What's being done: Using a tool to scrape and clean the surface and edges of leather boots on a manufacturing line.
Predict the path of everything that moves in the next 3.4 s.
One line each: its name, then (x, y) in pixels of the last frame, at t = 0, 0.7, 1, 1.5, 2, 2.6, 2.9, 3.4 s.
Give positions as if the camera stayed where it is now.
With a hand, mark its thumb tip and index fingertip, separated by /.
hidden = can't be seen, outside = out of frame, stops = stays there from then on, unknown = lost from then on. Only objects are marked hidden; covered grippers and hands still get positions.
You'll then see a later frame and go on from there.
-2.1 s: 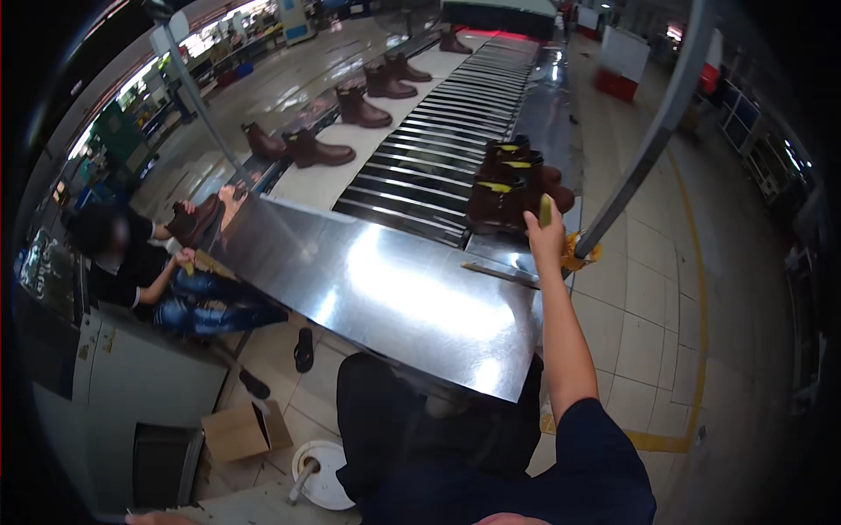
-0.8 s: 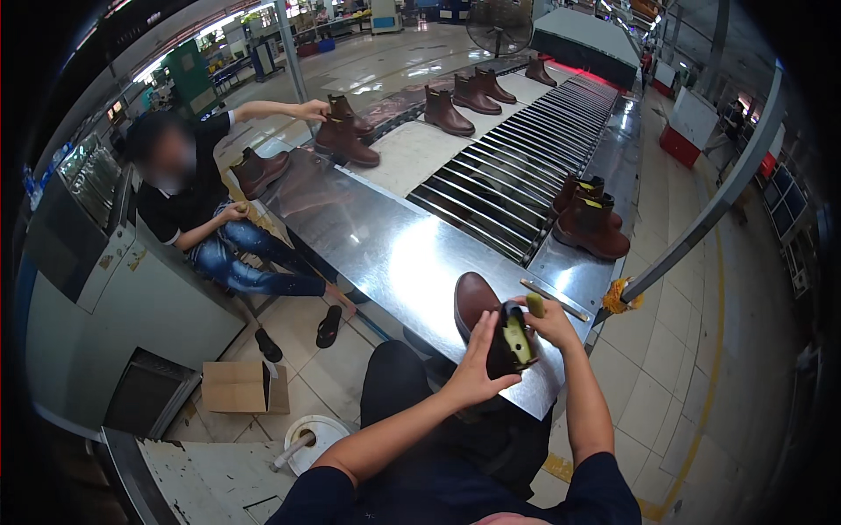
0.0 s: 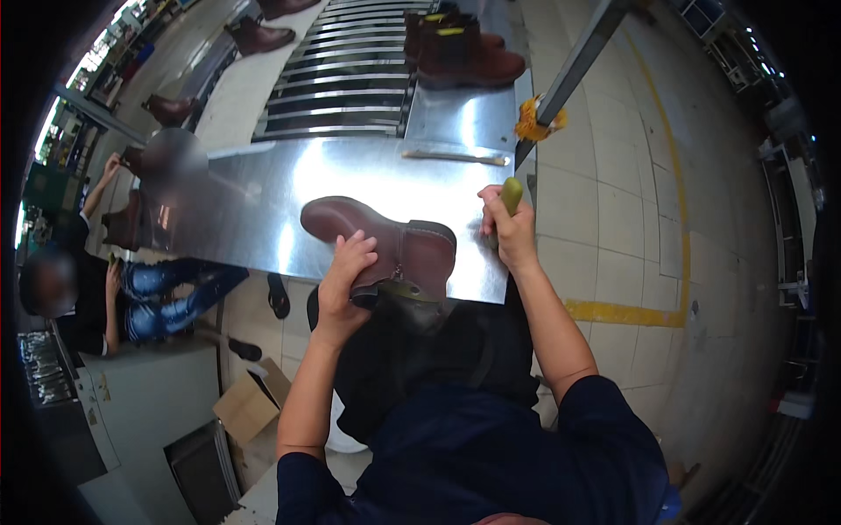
olive-green handled scraping tool: (509, 201) (431, 188) (347, 161) (344, 116) (412, 213) (392, 191) (395, 190) (390, 157)
brown leather ankle boot: (388, 252) (384, 270) (372, 265) (367, 298) (349, 314) (337, 295) (340, 278) (353, 262)
left hand: (381, 280)/(372, 251) (393, 311)/(390, 281) (397, 315)/(395, 283) (372, 333)/(358, 304) (352, 340)/(320, 307) (334, 302)/(313, 289) (331, 270)/(322, 263) (344, 249)/(328, 241)
right hand: (486, 192)/(480, 193) (402, 192)/(406, 201) (322, 174)/(332, 183) (313, 119)/(308, 123) (396, 191)/(388, 206) (378, 171)/(374, 190) (378, 167)/(372, 188) (368, 138)/(365, 159)

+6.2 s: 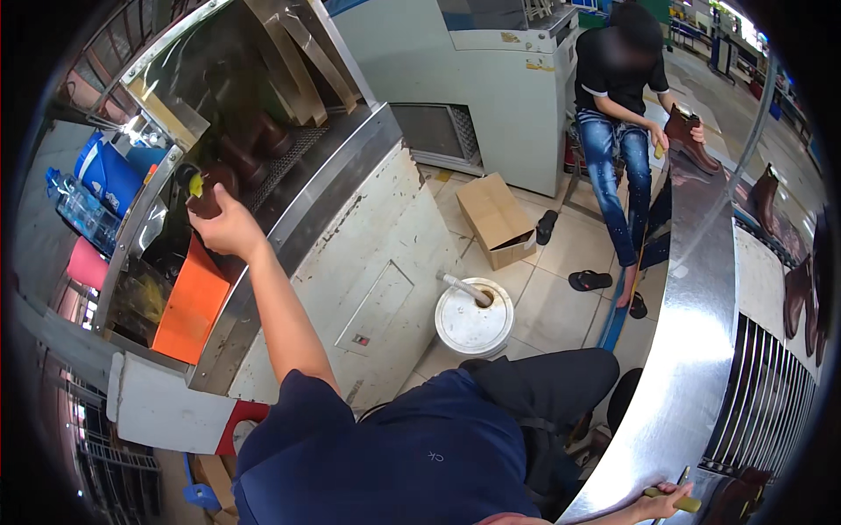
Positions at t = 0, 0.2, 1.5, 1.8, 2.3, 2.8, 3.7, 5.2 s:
olive-green handled scraping tool: (673, 499) (677, 501) hidden hidden (707, 448) (682, 483) (673, 449) (637, 512)
brown leather ankle boot: hidden hidden (733, 498) (724, 508) (689, 439) (657, 380) (616, 402) (661, 469)
left hand: (223, 178)/(202, 192) (223, 177)/(212, 190) (372, 120)/(318, 115) (467, 165)/(438, 139) (644, 457)/(691, 402) (656, 362)/(661, 362) (561, 396)/(593, 376) (629, 419)/(649, 427)

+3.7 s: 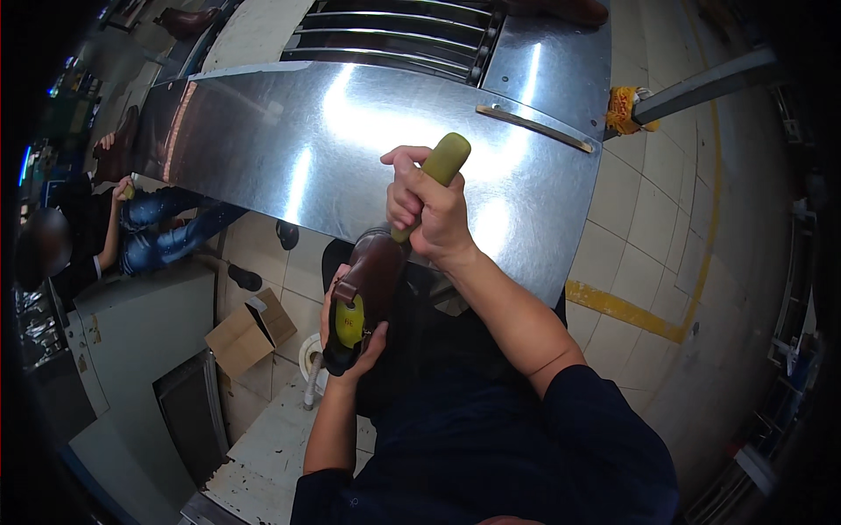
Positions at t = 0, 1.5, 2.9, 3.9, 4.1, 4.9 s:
olive-green handled scraping tool: (434, 177) (544, 203) (257, 140) (502, 192) (471, 190) (423, 170)
brown leather ankle boot: (365, 291) (402, 239) (382, 259) (371, 299) stops
left hand: (379, 328)/(350, 288) (383, 275)/(394, 240) (420, 308)/(428, 285) (392, 329)/(341, 283) (385, 330)/(346, 289) (386, 326)/(353, 278)
right hand: (403, 159)/(387, 165) (542, 173)/(516, 191) (233, 165)/(258, 171) (472, 165)/(450, 152) (451, 161)/(428, 177) (392, 150)/(401, 176)

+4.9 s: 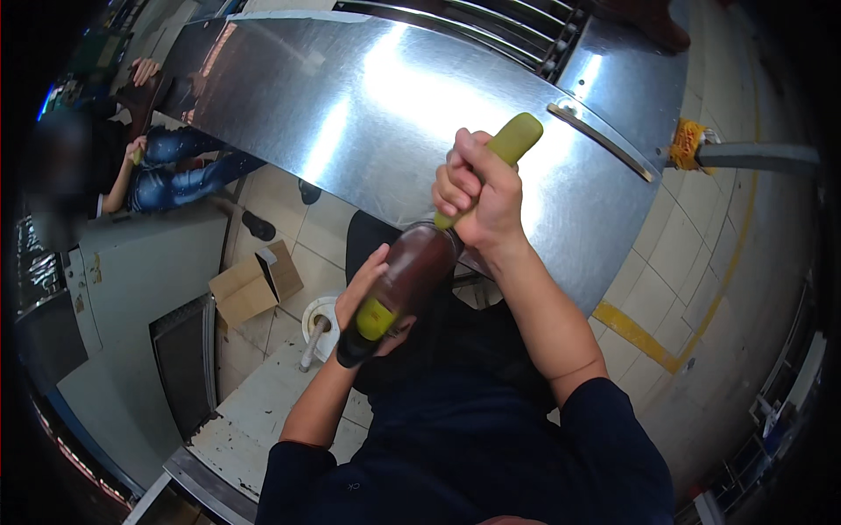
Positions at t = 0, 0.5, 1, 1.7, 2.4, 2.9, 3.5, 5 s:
olive-green handled scraping tool: (493, 164) (500, 154) (532, 118) (553, 215) (629, 313) (613, 249) (600, 174) (593, 149)
brown leather ankle boot: (401, 286) (389, 269) (416, 227) (421, 236) (514, 188) (460, 197) (463, 194) (212, 479)
left hand: (411, 314)/(386, 259) (399, 294)/(377, 255) (416, 217)/(407, 197) (425, 220)/(415, 202) (487, 123)/(426, 71) (306, 194)/(350, 130) (313, 191)/(348, 124) (219, 487)/(218, 483)
right hand: (463, 134)/(467, 165) (470, 121)/(466, 152) (477, 84)/(483, 106) (510, 200)/(499, 218) (643, 298)/(616, 284) (635, 223)/(620, 211) (593, 141)/(584, 141) (591, 127)/(585, 134)

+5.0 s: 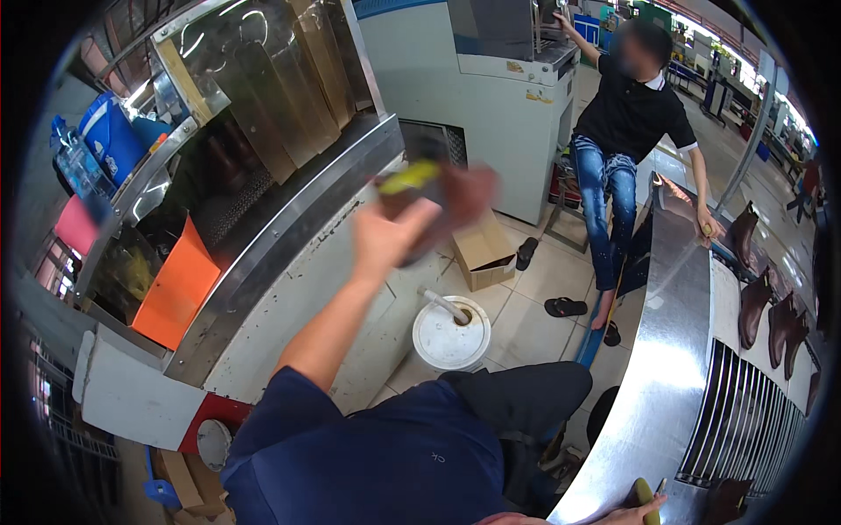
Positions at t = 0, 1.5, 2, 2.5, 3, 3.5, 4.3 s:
olive-green handled scraping tool: (647, 501) outside outside outside hidden (657, 471) outside
brown leather ankle boot: hidden hidden hidden hidden (712, 517) (631, 460) (611, 413)
left hand: (431, 207)/(416, 199) (658, 443)/(670, 420) (657, 447)/(667, 425) (658, 468)/(676, 445) (655, 450)/(668, 428) (630, 468)/(667, 427) (647, 407)/(656, 396)

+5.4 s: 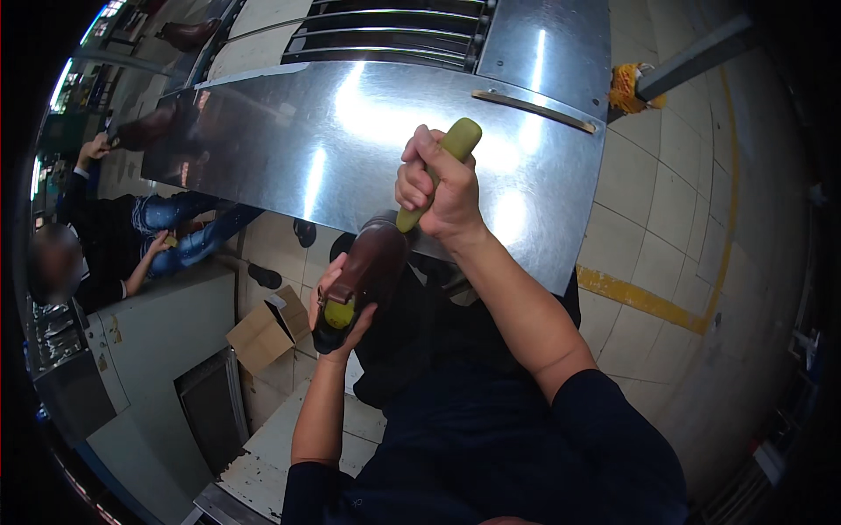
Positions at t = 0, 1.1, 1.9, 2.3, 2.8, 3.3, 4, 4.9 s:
olive-green handled scraping tool: (440, 168) (559, 190) (517, 154) (503, 151) (475, 139) (527, 170) (535, 169) (485, 171)
brown leather ankle boot: (364, 278) (415, 242) (416, 253) (413, 250) (410, 251) (414, 255) (412, 257) (405, 262)
left hand: (378, 303)/(341, 268) (385, 271)/(400, 219) (407, 291)/(418, 243) (402, 288)/(426, 244) (396, 284)/(412, 232) (401, 277)/(405, 231) (409, 279)/(399, 236) (409, 287)/(404, 245)
right hand: (424, 130)/(412, 158) (546, 154)/(537, 178) (485, 135)/(486, 155) (465, 136)/(471, 150) (437, 139)/(446, 150) (472, 176)/(478, 185) (506, 155)/(499, 176) (437, 185)/(448, 187)

